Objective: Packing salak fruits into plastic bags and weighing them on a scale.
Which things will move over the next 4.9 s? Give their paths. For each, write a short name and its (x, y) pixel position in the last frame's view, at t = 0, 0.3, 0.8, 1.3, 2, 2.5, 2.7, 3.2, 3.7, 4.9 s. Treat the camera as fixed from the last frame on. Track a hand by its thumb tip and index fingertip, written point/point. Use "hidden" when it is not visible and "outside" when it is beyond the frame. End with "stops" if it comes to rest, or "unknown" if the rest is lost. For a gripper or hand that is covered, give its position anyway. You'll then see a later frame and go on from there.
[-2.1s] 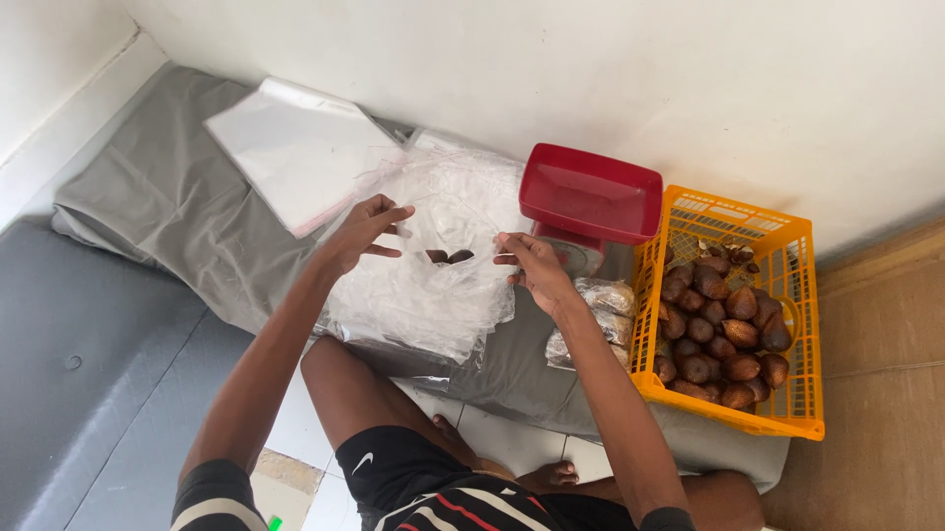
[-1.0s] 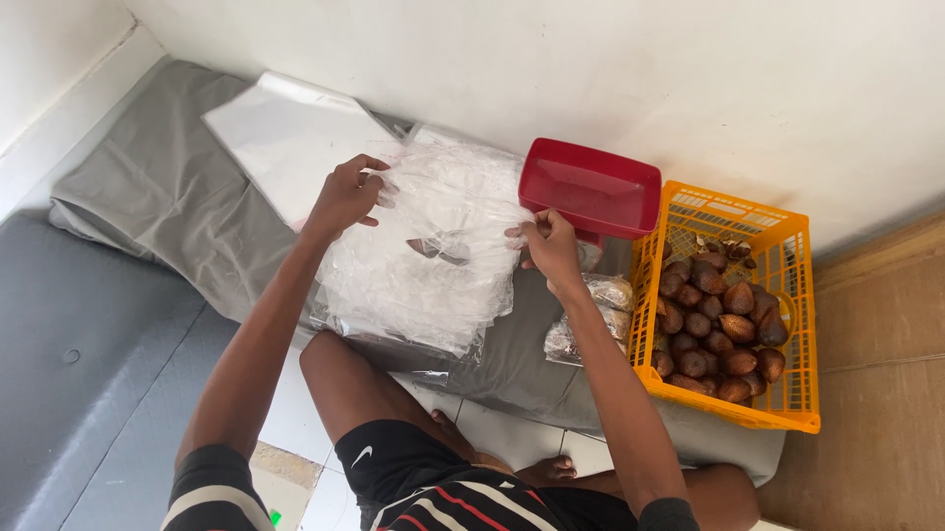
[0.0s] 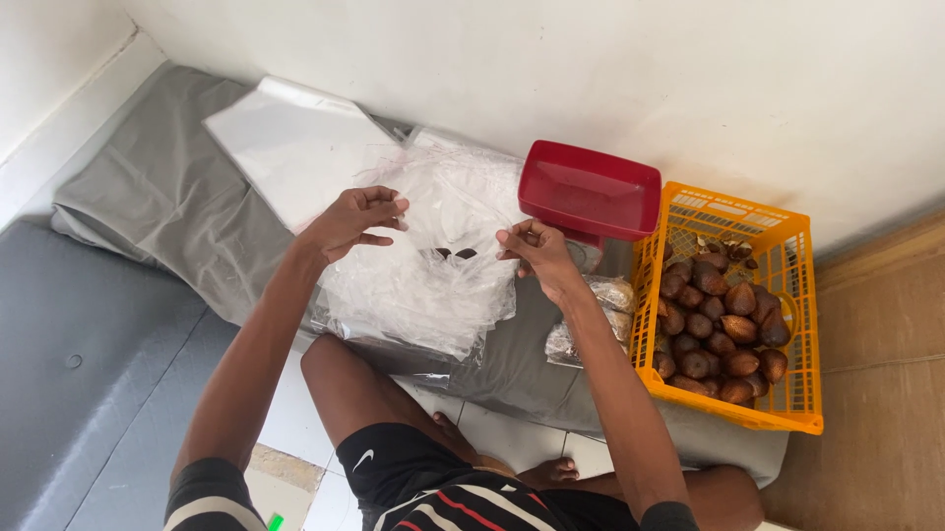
clear plastic bag with two salak fruits: (452, 240) (451, 243) (443, 236) (446, 237) (450, 239) (447, 238) (447, 237) (449, 239) (444, 228) (439, 226)
left hand: (405, 204)/(404, 203) (388, 219)/(380, 206) (366, 175)/(367, 164) (386, 186)/(386, 183) (402, 196)/(394, 186) (361, 184)/(365, 172) (366, 168)/(373, 168) (392, 180)/(398, 166) (353, 142)/(370, 135) (336, 247)/(352, 246)
right hand: (497, 233)/(508, 235) (530, 245)/(537, 247) (535, 217)/(529, 206) (511, 220)/(515, 216) (507, 234)/(517, 232) (557, 215)/(560, 204) (550, 210)/(541, 207) (552, 212)/(549, 201) (554, 194)/(546, 172) (515, 273)/(509, 272)

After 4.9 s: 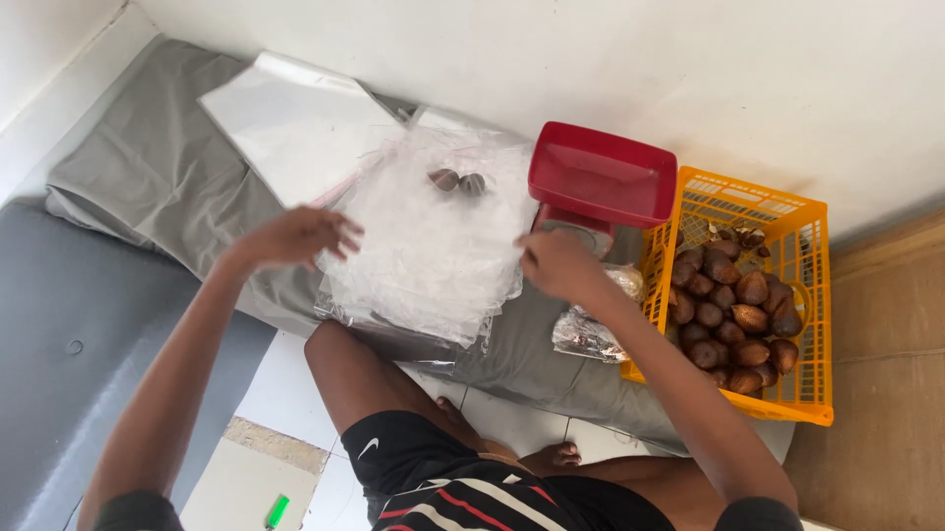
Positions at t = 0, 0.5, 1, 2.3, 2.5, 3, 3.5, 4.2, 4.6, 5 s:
left hand: (341, 235)/(358, 234) (401, 197)/(391, 196) (436, 242)/(440, 207) (429, 212)/(429, 197) (425, 209)/(425, 176) (423, 212)/(423, 206) (410, 206)/(415, 203) (417, 211)/(419, 198) (417, 218)/(428, 204) (419, 217)/(427, 204)
right hand: (526, 264)/(520, 262) (475, 236)/(473, 230) (464, 262)/(471, 213) (472, 215)/(476, 196) (472, 214)/(477, 189) (483, 215)/(484, 215) (475, 211)/(480, 215) (475, 225)/(475, 203) (475, 228)/(478, 214) (473, 234)/(474, 215)

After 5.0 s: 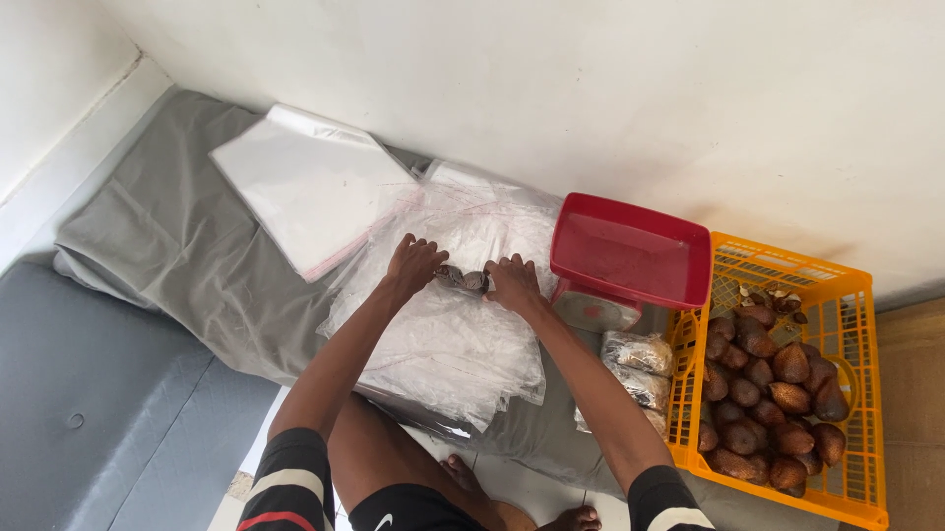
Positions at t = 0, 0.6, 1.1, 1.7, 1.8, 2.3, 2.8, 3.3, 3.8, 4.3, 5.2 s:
clear plastic bag with two salak fruits: (464, 280) (462, 284) (458, 286) (457, 294) (458, 295) (454, 300) (454, 279) (451, 242) (464, 246) (460, 251) (475, 253)
left hand: (430, 274)/(439, 260) (430, 277)/(433, 263) (431, 287)/(431, 271) (437, 291)/(441, 278) (437, 294)/(441, 280) (434, 301)/(439, 286) (431, 288)/(433, 263) (420, 245)/(427, 223) (476, 279)/(470, 252) (447, 345)/(460, 327) (448, 258)/(459, 239)
right hand: (487, 296)/(488, 274) (483, 298)/(485, 277) (483, 305)/(478, 274) (474, 314)/(481, 296) (470, 304)/(481, 294) (460, 313)/(469, 290) (461, 301)/(468, 273) (470, 265)/(471, 233) (478, 264)/(478, 235) (480, 270)/(478, 242) (499, 266)/(497, 250)

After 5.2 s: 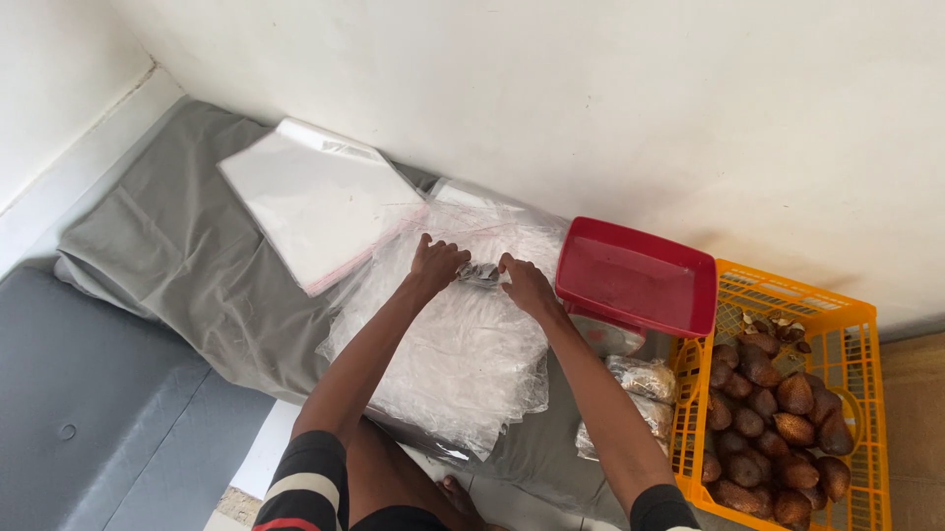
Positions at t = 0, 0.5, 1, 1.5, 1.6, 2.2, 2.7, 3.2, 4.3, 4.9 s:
clear plastic bag with two salak fruits: (480, 274) (479, 276) (477, 281) (471, 287) (472, 287) (469, 293) (469, 298) (464, 296) (461, 297) (467, 305)
left hand: (452, 278)/(464, 259) (451, 280)/(464, 259) (451, 293)/(463, 265) (447, 297)/(451, 280) (453, 282)/(452, 280) (448, 293)/(456, 275) (443, 308)/(456, 286) (430, 304)/(442, 283) (421, 298)/(431, 281) (450, 299)/(457, 290)
right hand: (504, 289)/(503, 273) (497, 287)/(503, 279) (497, 289)/(493, 270) (498, 296)/(491, 275) (499, 296)/(493, 279) (489, 303)/(495, 296) (488, 320)/(489, 291) (497, 317)/(493, 291) (489, 313)/(489, 291) (492, 323)/(488, 304)

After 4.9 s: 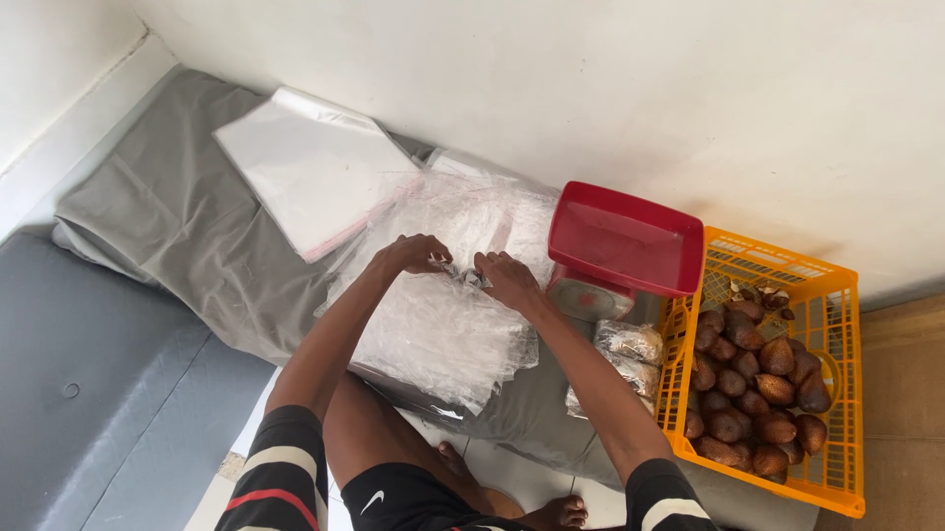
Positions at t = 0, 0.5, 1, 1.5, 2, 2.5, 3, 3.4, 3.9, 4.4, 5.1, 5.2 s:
left hand: (445, 271)/(452, 262) (438, 274)/(449, 263) (453, 290)/(460, 273) (441, 322)/(451, 317) (436, 331)/(452, 328) (440, 317)/(453, 304) (450, 302)/(448, 302) (442, 268)/(447, 261) (437, 281)/(447, 261) (432, 285)/(451, 254) (435, 288)/(444, 265) (434, 286)/(444, 263)
right hand: (486, 294)/(483, 274) (482, 293)/(488, 284) (474, 289)/(470, 272) (470, 297)/(468, 275) (454, 300)/(458, 276) (461, 275)/(458, 256) (460, 274)/(457, 254) (464, 280)/(459, 258) (489, 280)/(487, 269) (485, 293)/(491, 277) stops

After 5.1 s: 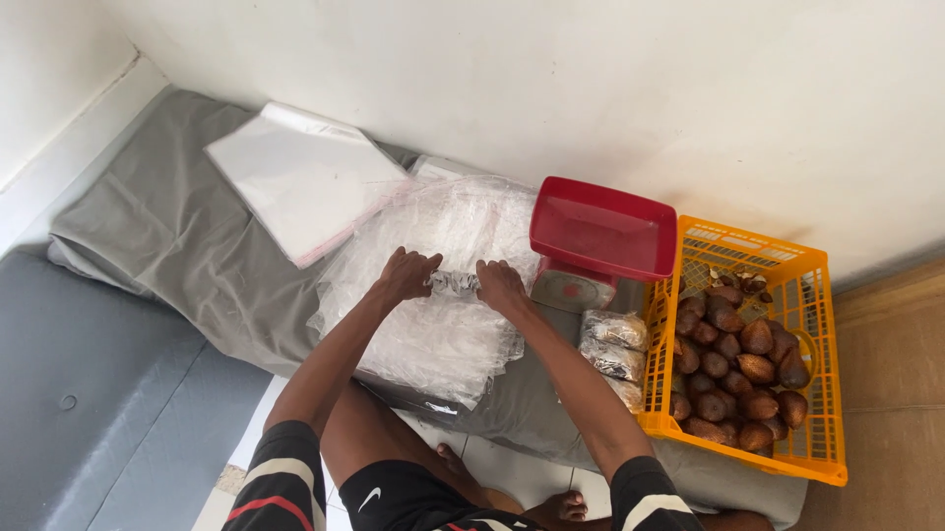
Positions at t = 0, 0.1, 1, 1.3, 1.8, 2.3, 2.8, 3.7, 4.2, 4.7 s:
clear plastic bag with two salak fruits: (455, 282) (453, 280) (447, 280) (448, 286) (457, 315) (500, 366) (536, 380) (536, 377) (556, 388) (558, 388)
left hand: (426, 291)/(434, 268) (426, 289)/(434, 266) (425, 295)/(419, 269) (405, 290)/(418, 264) (414, 322)/(430, 299) (468, 376)/(480, 352) (495, 385)/(523, 356) (508, 354)/(502, 340) (525, 371)/(520, 332) (551, 367)/(546, 333)
right hand: (478, 293)/(483, 279) (480, 292)/(484, 282) (490, 298)/(490, 285) (480, 315)/(492, 286) (512, 335)/(510, 312) (526, 404)/(542, 366) (579, 425)/(569, 356) (579, 434)/(565, 379) (617, 438)/(598, 399) (611, 444)/(584, 399)

